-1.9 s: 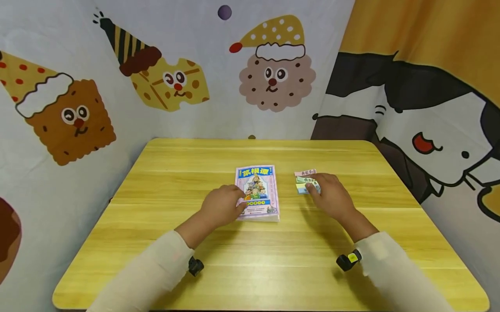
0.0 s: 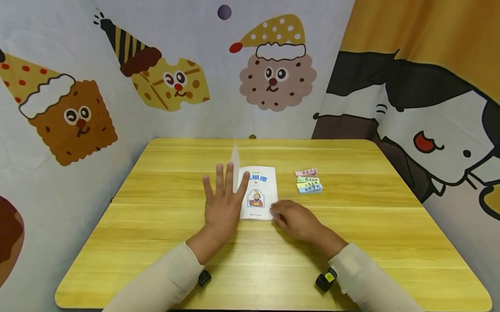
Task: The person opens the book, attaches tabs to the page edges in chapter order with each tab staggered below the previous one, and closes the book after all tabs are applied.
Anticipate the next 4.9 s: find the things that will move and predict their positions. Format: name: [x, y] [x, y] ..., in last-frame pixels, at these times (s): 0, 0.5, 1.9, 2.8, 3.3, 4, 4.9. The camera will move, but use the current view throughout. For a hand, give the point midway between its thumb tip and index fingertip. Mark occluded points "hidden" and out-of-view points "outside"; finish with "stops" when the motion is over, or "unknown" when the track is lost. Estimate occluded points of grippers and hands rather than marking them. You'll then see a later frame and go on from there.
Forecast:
pink illustrated paperback book: [255, 192] [240, 191] stops
left hand: [241, 189] [239, 213] [244, 198] [235, 205] [249, 217] [248, 216] [233, 188]
right hand: [273, 215] [274, 216] [270, 217] [272, 218] [275, 217] [278, 205] [271, 218]

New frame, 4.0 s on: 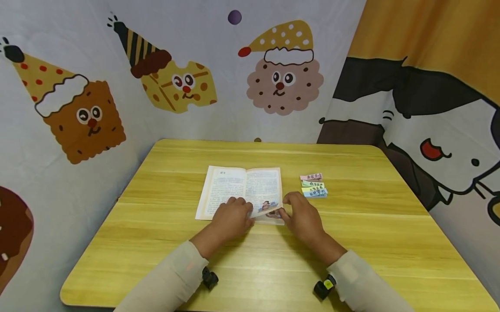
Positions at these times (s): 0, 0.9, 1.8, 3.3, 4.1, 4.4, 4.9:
left hand: [253, 218] [239, 190] [247, 214] [250, 213] [245, 197] [236, 191] [231, 190]
right hand: [283, 208] [275, 221] [275, 222] [276, 217] [274, 221] stops

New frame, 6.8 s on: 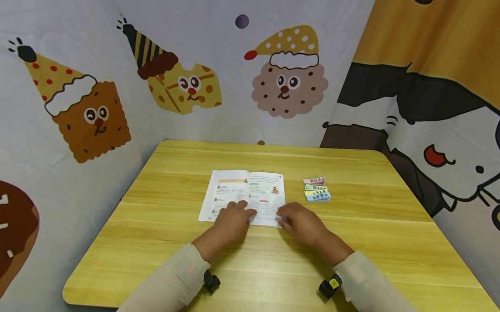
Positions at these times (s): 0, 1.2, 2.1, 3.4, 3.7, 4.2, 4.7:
right hand: [280, 220] [297, 203] [310, 199] [320, 196] stops

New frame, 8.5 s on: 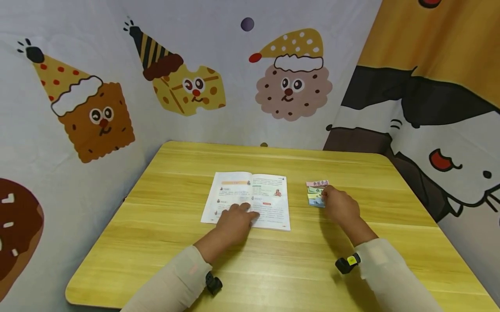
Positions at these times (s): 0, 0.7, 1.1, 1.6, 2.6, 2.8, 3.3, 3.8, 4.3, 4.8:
blue handwritten sticky tab: [320, 194] [317, 189] [310, 185] [303, 184] [295, 183] [293, 183] stops
right hand: [326, 196] [316, 188] [307, 185] [300, 184] [293, 183] [292, 182] stops

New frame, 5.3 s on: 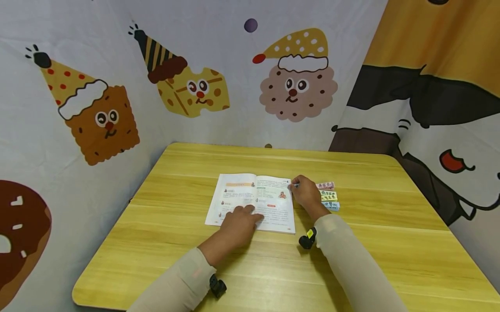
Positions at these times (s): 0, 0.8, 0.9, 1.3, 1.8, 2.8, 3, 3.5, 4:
left hand: [260, 223] [260, 223] [260, 223] [262, 224] [262, 225] [263, 223] [263, 225] [261, 215] [255, 203]
right hand: [292, 185] [291, 190] [291, 191] [291, 193] [295, 202] [283, 224] stops

